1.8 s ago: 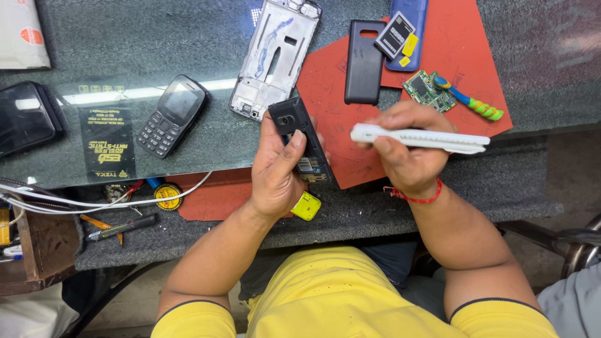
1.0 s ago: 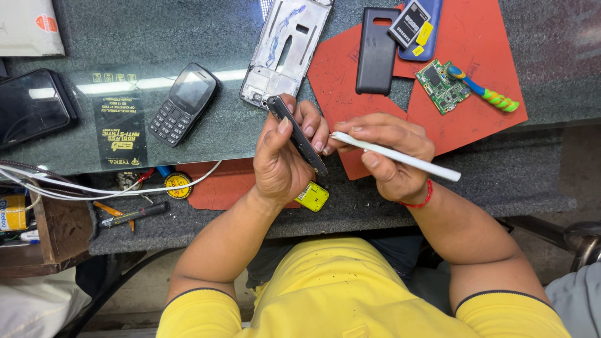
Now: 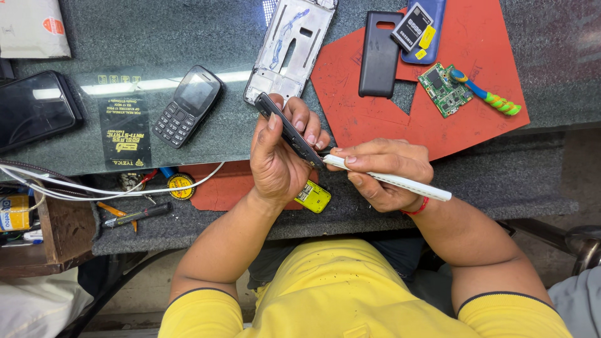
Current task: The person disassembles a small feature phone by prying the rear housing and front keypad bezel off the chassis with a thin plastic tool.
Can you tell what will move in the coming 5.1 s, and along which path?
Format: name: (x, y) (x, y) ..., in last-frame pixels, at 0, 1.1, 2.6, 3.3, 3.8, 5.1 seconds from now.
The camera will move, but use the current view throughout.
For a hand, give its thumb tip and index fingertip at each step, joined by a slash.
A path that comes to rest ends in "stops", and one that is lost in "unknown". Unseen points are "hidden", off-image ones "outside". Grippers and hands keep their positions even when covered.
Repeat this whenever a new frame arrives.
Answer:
black feature phone with open back: (290, 132) (295, 128) (292, 124) (292, 126) (316, 128) (357, 137)
thin white plastic pry tool: (387, 178) (385, 185) (381, 159) (382, 160) (436, 164) (362, 192)
left hand: (270, 116)/(281, 112) (281, 116)/(288, 106) (284, 113)/(288, 101) (285, 117)/(288, 104) (304, 114)/(313, 97) (327, 136)/(345, 113)
right hand: (351, 171)/(350, 160) (348, 171)/(359, 163) (348, 161)/(352, 151) (347, 163)/(350, 153) (395, 196)/(414, 189) (375, 134)/(378, 85)

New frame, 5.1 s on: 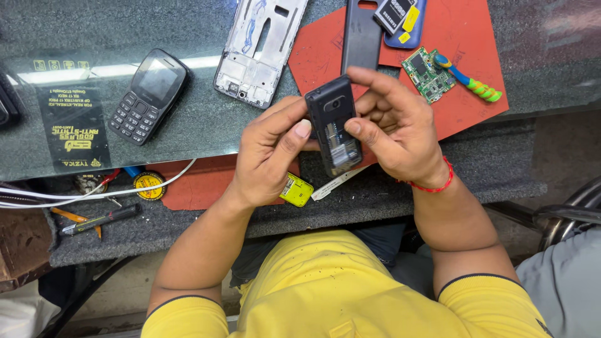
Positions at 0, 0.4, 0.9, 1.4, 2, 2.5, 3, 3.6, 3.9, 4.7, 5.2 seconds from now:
black feature phone with open back: (334, 127) (337, 125) (329, 142) (337, 133) (348, 155) (338, 168) (338, 164) (337, 159) (338, 155) stops
left hand: (303, 127)/(320, 102) (316, 135)/(323, 99) (307, 126)/(317, 120) (319, 135)/(322, 111) (345, 182)/(357, 121) (344, 198)/(351, 131) (344, 191)/(352, 128) (343, 187)/(350, 124) (348, 182)/(349, 120) (353, 166)/(350, 134) (333, 146)/(350, 124)
right hand: (352, 123)/(353, 72) (350, 119)/(346, 68) (344, 138)/(342, 89) (363, 134)/(374, 97) (361, 153)/(385, 144) (352, 171)/(366, 164) (348, 168)/(365, 160) (343, 156)/(360, 151) (340, 154)/(363, 155) (340, 151)/(373, 149) (335, 154)/(367, 137)

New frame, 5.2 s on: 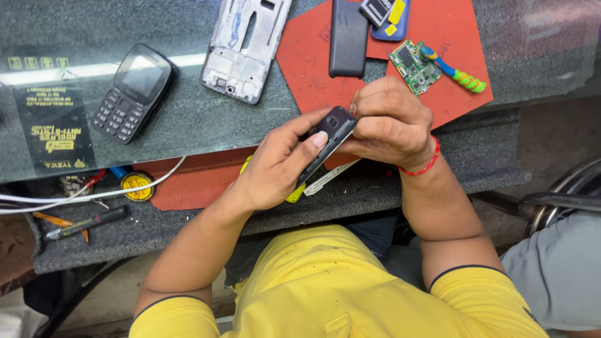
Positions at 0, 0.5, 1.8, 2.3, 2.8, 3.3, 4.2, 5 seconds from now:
black feature phone with open back: (323, 144) (318, 140) (314, 139) (316, 141) (318, 142) (319, 139) (322, 158) (297, 148)
left hand: (322, 137)/(338, 115) (315, 132)/(332, 109) (315, 137)/(325, 115) (311, 127)/(330, 113) (314, 128)/(324, 112) (316, 154)/(326, 111) (348, 204)/(324, 118) (254, 199)/(289, 143)
right hand: (324, 145)/(355, 127) (308, 161)/(338, 132) (299, 157)/(331, 136) (300, 157)/(326, 140) (306, 149)/(330, 138) (302, 158)/(329, 146) (318, 130)/(341, 118) (292, 159)/(324, 120)

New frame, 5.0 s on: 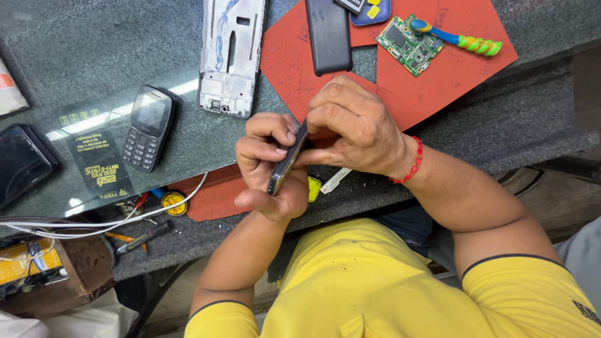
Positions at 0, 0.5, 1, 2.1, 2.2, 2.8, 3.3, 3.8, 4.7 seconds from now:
black feature phone with open back: (289, 157) (291, 166) (288, 172) (306, 170) (307, 172) (303, 165) (310, 168) (318, 168) (306, 165)
left hand: (245, 211)/(280, 153) (266, 223)/(292, 152) (256, 234)/(292, 161) (317, 223)/(299, 131) (315, 225)/(296, 135) (303, 217)/(295, 132) (318, 220)/(302, 139) (329, 219)/(307, 140) (308, 215)/(300, 140)
right hand: (292, 165)/(314, 125) (297, 170)/(310, 130) (294, 171)/(310, 141) (310, 181)/(325, 158) (311, 176)/(324, 159) (298, 178)/(311, 161) (308, 177)/(322, 162) (316, 171)/(334, 158) (299, 170)/(315, 164)

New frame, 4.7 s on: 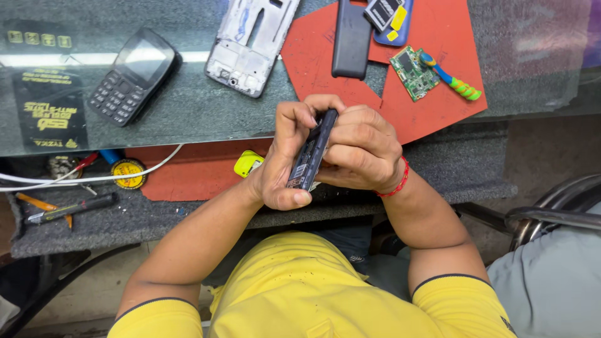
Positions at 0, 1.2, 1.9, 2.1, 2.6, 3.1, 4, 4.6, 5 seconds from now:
black feature phone with open back: (313, 152) (311, 166) (309, 164) (312, 165) (301, 157) (319, 102) (312, 98) (312, 94) (313, 100)
left hand: (308, 202)/(309, 126) (306, 220)/(302, 122) (303, 214)/(308, 128) (312, 213)/(315, 135) (282, 181)/(297, 106) (324, 140)/(295, 72) (318, 146)/(288, 63) stops
right hand: (300, 157)/(325, 151) (304, 155)/(340, 140) (303, 159)/(331, 138) (311, 148)/(338, 138) (298, 159)/(316, 133) (309, 126)/(328, 98) (323, 151)/(321, 98) (325, 147)/(325, 100) (322, 145)/(326, 99)

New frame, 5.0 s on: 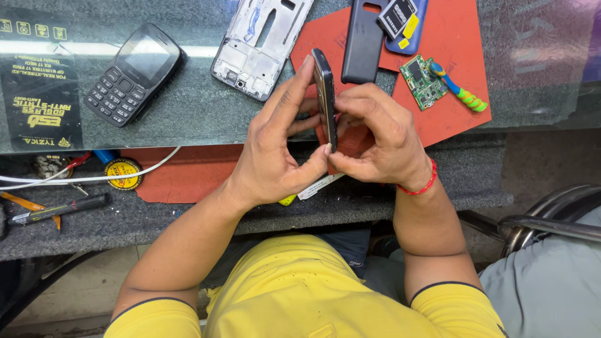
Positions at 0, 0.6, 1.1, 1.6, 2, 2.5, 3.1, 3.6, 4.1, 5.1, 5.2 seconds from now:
black feature phone with open back: (325, 101) (327, 102) (328, 103) (328, 104) (326, 110) (338, 111) (334, 110) (339, 112) (339, 112) (344, 119) (344, 121)
left hand: (329, 150)/(307, 66) (326, 153)/(309, 69) (329, 155)/(312, 71) (327, 150)/(316, 74) (335, 151)/(320, 87) (352, 144)/(352, 102) (345, 136)/(348, 98) (354, 137)/(362, 112) (351, 139)/(355, 104) (361, 149)/(373, 122) (363, 148)/(375, 123)
right hand: (328, 147)/(337, 101) (325, 150)/(342, 110) (323, 156)/(341, 120) (324, 151)/(338, 126) (333, 142)/(339, 112) (345, 137)/(347, 106) (341, 133)/(349, 103) (345, 122)/(358, 109) (347, 126)/(361, 94) (358, 129)/(373, 102) (361, 128)/(372, 107)

